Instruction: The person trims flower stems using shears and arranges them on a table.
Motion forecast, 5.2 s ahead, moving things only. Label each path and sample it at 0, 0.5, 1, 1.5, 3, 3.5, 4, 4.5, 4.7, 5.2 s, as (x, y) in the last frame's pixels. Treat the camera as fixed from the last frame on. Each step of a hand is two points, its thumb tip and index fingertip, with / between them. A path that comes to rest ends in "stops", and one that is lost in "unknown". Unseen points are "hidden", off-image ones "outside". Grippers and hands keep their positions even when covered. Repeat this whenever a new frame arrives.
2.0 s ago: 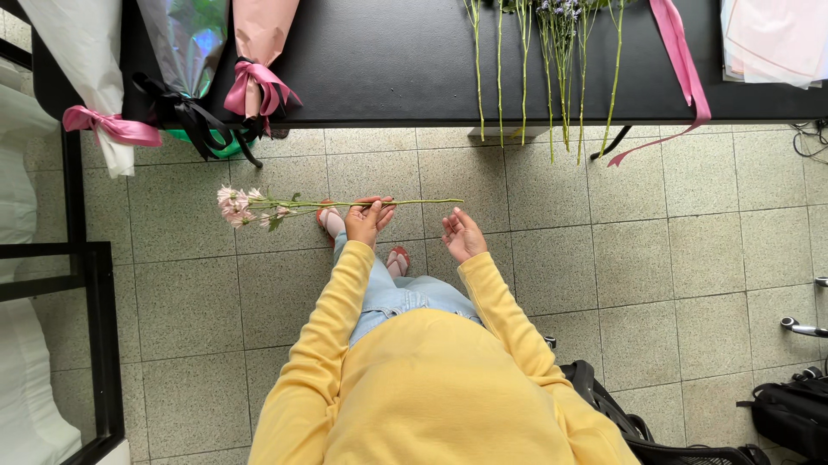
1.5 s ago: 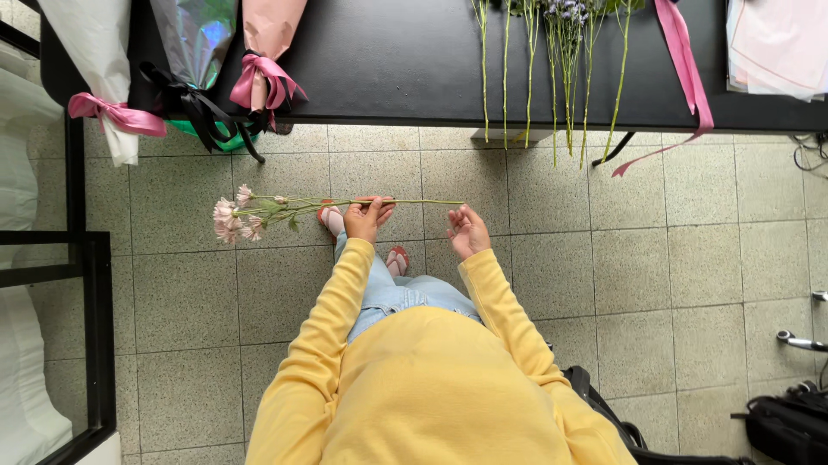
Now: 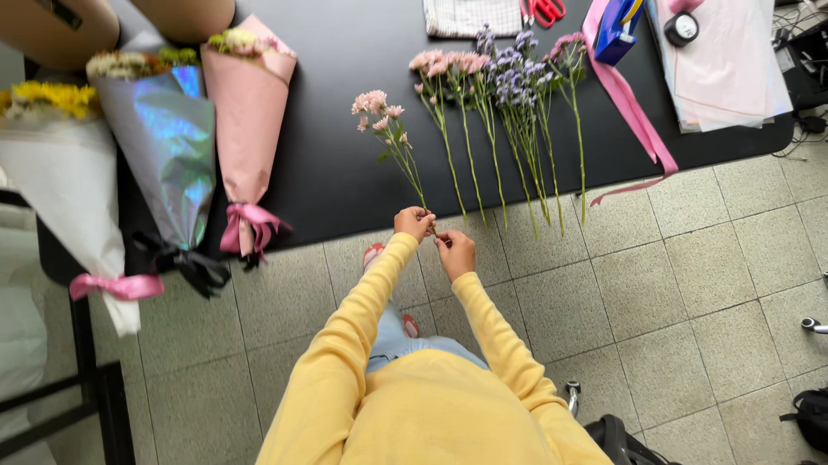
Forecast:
pale pink spray flower stem: (411, 178) (418, 145) (415, 147) (414, 118) stops
left hand: (436, 215)/(433, 216) (429, 168)/(427, 168) (424, 168)/(417, 172) (308, 124)/(314, 124) outside outside outside outside stops
right hand: (435, 239)/(437, 235) (424, 189)/(426, 185) (423, 191)/(426, 191) (428, 147)/(429, 150) outside outside outside outside outside outside

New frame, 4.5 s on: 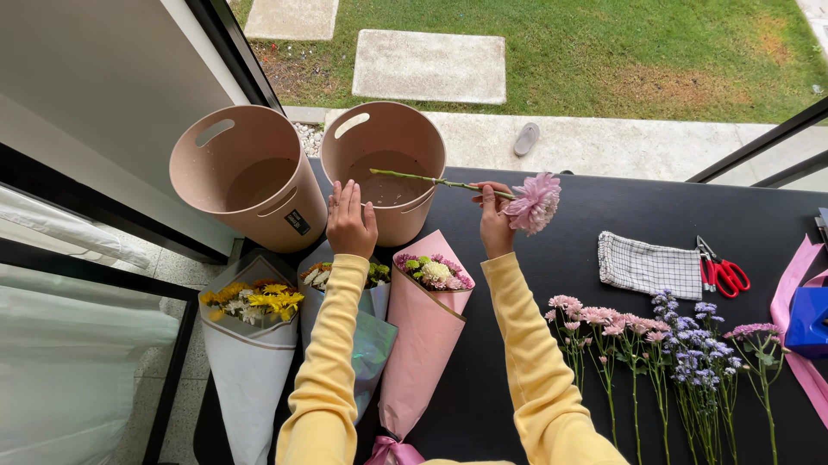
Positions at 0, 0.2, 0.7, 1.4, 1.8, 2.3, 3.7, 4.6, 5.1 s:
large pink chrysanthemum stem: (466, 186) (466, 183) (469, 188) (466, 192) (469, 195) (469, 204) (473, 217) (681, 413) outside
left hand: (369, 202)/(357, 184) (370, 202)/(357, 184) (371, 202)/(359, 184) (370, 203)/(358, 187) (370, 204)/(357, 187) (370, 205)/(357, 189) (370, 210)/(358, 193) (526, 410)/(538, 385) outside
right hand: (486, 183)/(479, 185) (489, 183)/(481, 184) (486, 186)/(478, 187) (480, 195)/(472, 196) (486, 202)/(477, 200) (482, 214)/(474, 208) (482, 228)/(474, 223) (688, 415)/(675, 420) outside

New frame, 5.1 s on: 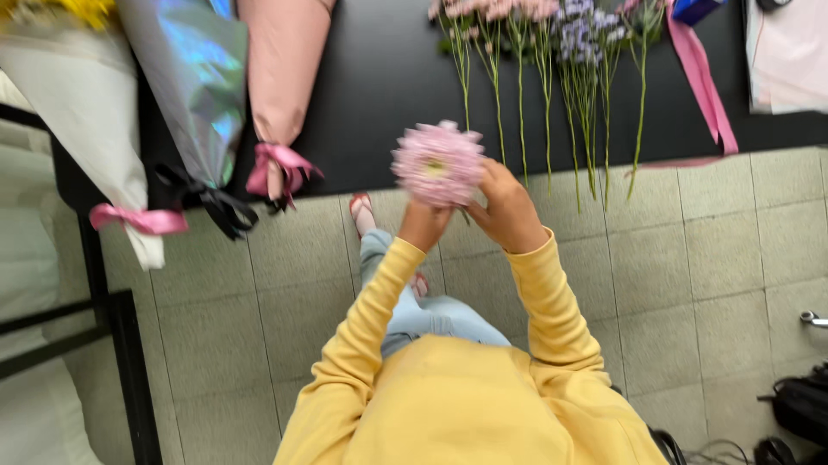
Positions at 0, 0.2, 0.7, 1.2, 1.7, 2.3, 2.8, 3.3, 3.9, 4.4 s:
large pink chrysanthemum stem: (444, 174) (400, 230) (377, 279) (363, 283) (365, 277) stops
left hand: (463, 204)/(462, 196) (427, 229)/(425, 225) (391, 272)/(387, 269) (379, 273)/(375, 271) (378, 267)/(374, 267) stops
right hand: (458, 195)/(461, 170) (500, 230)/(508, 220) (460, 263)/(467, 258) (450, 267)/(454, 257) (452, 261)/(460, 252) (451, 267)/(454, 249) (453, 266)/(454, 252) (444, 259)/(445, 253) (453, 258)/(458, 254) (446, 266)/(453, 247)

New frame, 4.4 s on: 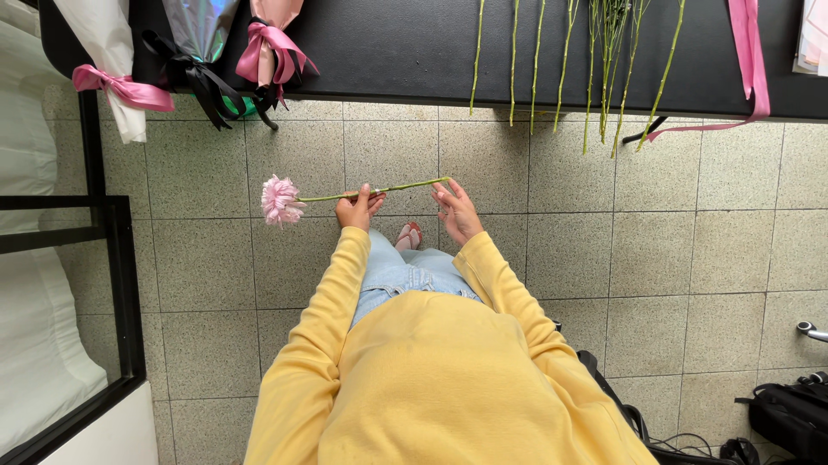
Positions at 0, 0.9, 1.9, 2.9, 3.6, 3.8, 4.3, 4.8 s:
large pink chrysanthemum stem: (357, 194) (369, 70) outside outside outside outside outside outside
left hand: (367, 181)/(363, 190) (384, 58)/(377, 68) outside outside outside outside outside outside
right hand: (436, 193)/(447, 178) (505, 143)/(493, 135) outside outside outside outside outside outside

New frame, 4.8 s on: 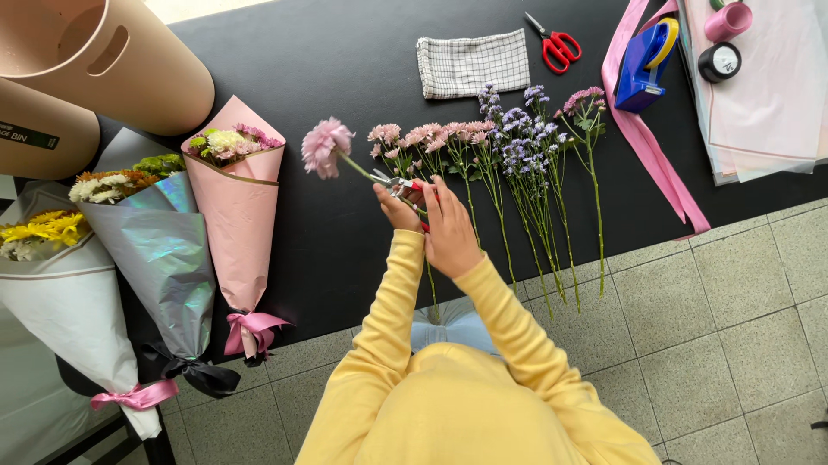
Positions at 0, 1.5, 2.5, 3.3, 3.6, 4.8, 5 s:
large pink chrysanthemum stem: (373, 178) (376, 296) (292, 338) (434, 244) (512, 226) (531, 223) (531, 223)
red-handled pruning shears: (408, 191) (488, 308) (395, 341) (542, 298) (628, 267) (652, 239) (656, 239)
left hand: (379, 181)/(403, 181) (372, 294)/(372, 290) (291, 337)/(292, 332) (436, 241)/(438, 238) (513, 224)/(515, 221) (533, 220)/(535, 217) (534, 220)/(535, 217)
right hand: (431, 233)/(425, 183) (479, 307)/(471, 292) (396, 337)/(390, 322) (525, 294)/(517, 274) (602, 266)/(589, 252) (619, 244)/(613, 242) (621, 243)/(616, 244)

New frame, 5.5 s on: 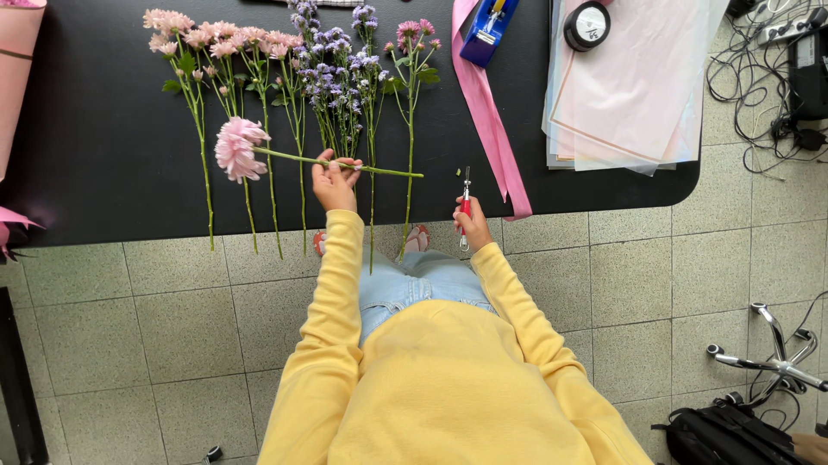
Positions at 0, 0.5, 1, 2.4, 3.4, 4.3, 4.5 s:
pale pink spray flower stem: (199, 127) (199, 127) (199, 127) (199, 127) (230, 136) (341, 121) (367, 157)
large pink chrysanthemum stem: (320, 161) (264, 153) (299, 137) (162, 159) (150, 169) stops
red-handled pruning shears: (466, 208) (449, 193) (442, 210) (433, 183) (440, 219) (477, 235) (489, 234)
left hand: (330, 160)/(328, 151) (282, 167)/(281, 157) (310, 156)/(317, 148) (177, 180)/(180, 162) (249, 166)/(242, 159) (382, 134)/(372, 128) (397, 159)/(389, 158)
right hand: (453, 213)/(456, 198) (435, 194)/(442, 180) (431, 207)/(440, 196) (420, 179)/(428, 166) (427, 216)/(438, 204) (466, 240)/(468, 220) (479, 241)/(479, 219)

